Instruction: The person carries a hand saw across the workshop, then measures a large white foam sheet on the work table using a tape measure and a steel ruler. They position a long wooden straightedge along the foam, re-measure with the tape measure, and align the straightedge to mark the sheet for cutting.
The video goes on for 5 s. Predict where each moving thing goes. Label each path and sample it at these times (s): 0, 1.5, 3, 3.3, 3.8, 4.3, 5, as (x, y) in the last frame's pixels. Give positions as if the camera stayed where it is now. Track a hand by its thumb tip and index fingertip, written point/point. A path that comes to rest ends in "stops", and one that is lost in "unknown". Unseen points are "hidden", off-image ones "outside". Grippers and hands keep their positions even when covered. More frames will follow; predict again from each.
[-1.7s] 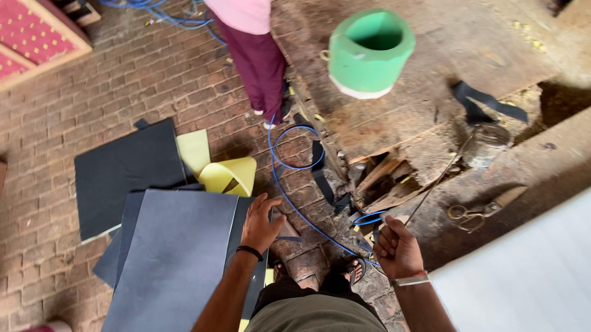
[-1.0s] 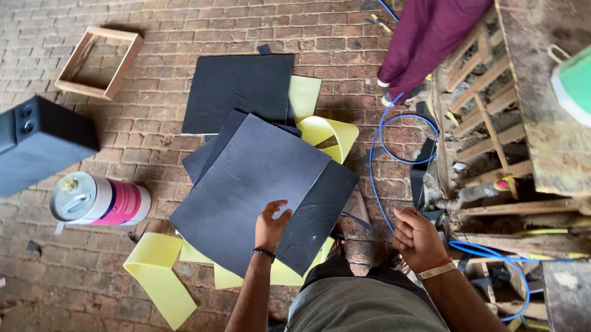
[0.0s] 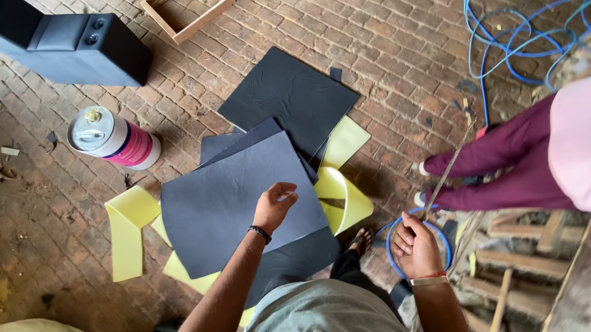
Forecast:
steel ruler: (441, 181) outside outside outside outside outside outside
left hand: (295, 197)/(294, 189) outside outside outside outside outside outside
right hand: (406, 215)/(409, 228) outside outside outside outside outside outside

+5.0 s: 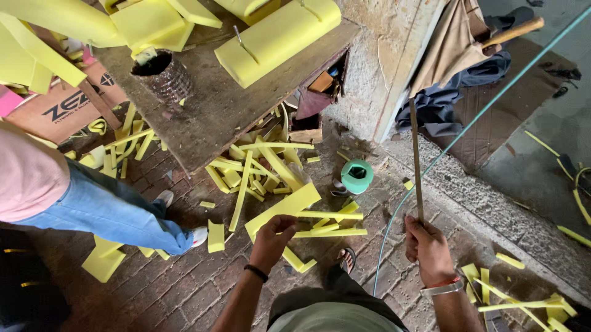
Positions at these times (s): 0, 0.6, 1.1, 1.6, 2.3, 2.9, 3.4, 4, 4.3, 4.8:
steel ruler: (416, 164) (404, 107) (391, 113) (396, 129) outside outside outside hidden hidden hidden
tape measure: hidden hidden hidden hidden (392, 238) outside outside hidden hidden hidden
left hand: (294, 230)/(294, 223) (343, 109)/(338, 103) (346, 107)/(344, 109) (343, 110)/(341, 102) (412, 226)/(410, 232) outside outside unknown
right hand: (411, 223)/(408, 235) (404, 145)/(399, 155) (390, 147)/(384, 156) (387, 159)/(379, 167) outside outside outside unknown

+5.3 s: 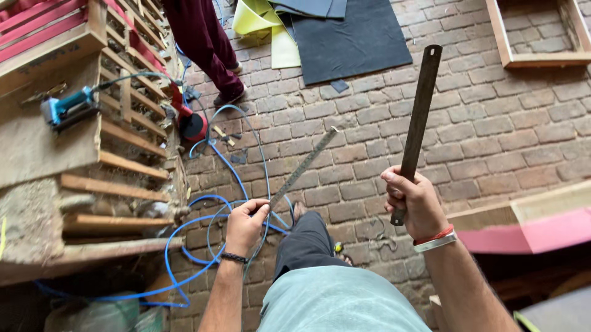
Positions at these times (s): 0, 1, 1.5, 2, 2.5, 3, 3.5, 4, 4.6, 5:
steel ruler: (416, 133) outside outside outside outside outside outside outside outside outside
tape measure: (274, 201) outside outside outside outside outside outside outside outside outside
left hand: (266, 209)/(268, 206) outside outside outside outside outside outside outside outside outside
right hand: (390, 177)/(392, 179) outside outside outside outside outside outside outside outside outside

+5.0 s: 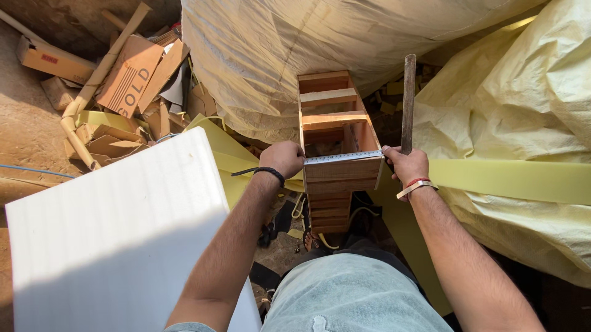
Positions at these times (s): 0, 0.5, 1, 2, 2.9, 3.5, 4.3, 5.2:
steel ruler: (407, 122) (395, 124) (408, 116) (397, 123) (405, 118) (403, 116) (416, 114) (376, 56)
tape measure: (308, 160) (295, 162) (305, 160) (308, 160) (316, 155) (315, 155) (337, 153) (288, 174)
left hand: (300, 160)/(302, 160) (289, 160)/(290, 162) (297, 159)/(299, 162) (302, 157)/(301, 158) (312, 152)/(310, 153) (312, 153)/(308, 154) (333, 151)/(330, 151) (290, 179)/(289, 182)
right hand: (385, 147)/(388, 153) (371, 151)/(374, 153) (388, 144)/(390, 146) (386, 152)/(387, 155) (397, 148)/(400, 151) (396, 146)/(399, 150) (409, 144)/(411, 148) (379, 101)/(375, 101)

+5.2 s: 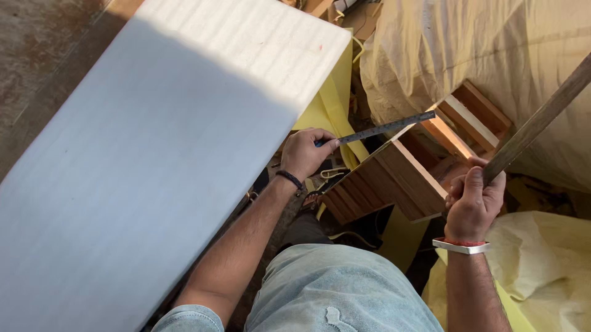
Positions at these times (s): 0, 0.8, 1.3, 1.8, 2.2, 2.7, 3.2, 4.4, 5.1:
steel ruler: (526, 135) (124, 288) outside outside outside outside outside outside outside
tape measure: (340, 141) outside outside outside outside outside outside outside outside
left hand: (337, 146)/(334, 147) outside outside outside outside outside outside outside outside
right hand: (476, 171)/(472, 167) (166, 303)/(165, 301) outside outside outside outside outside outside outside

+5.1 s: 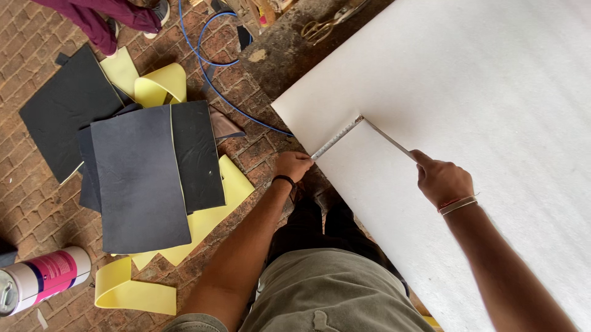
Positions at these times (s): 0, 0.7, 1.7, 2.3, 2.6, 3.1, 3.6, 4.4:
steel ruler: (404, 150) (464, 192) outside outside outside outside outside outside
tape measure: (314, 159) (320, 197) outside outside outside outside outside outside
left hand: (314, 160)/(312, 162) (330, 188)/(329, 189) outside outside outside outside outside outside
right hand: (422, 170)/(418, 160) (463, 207)/(461, 197) outside outside outside outside outside outside

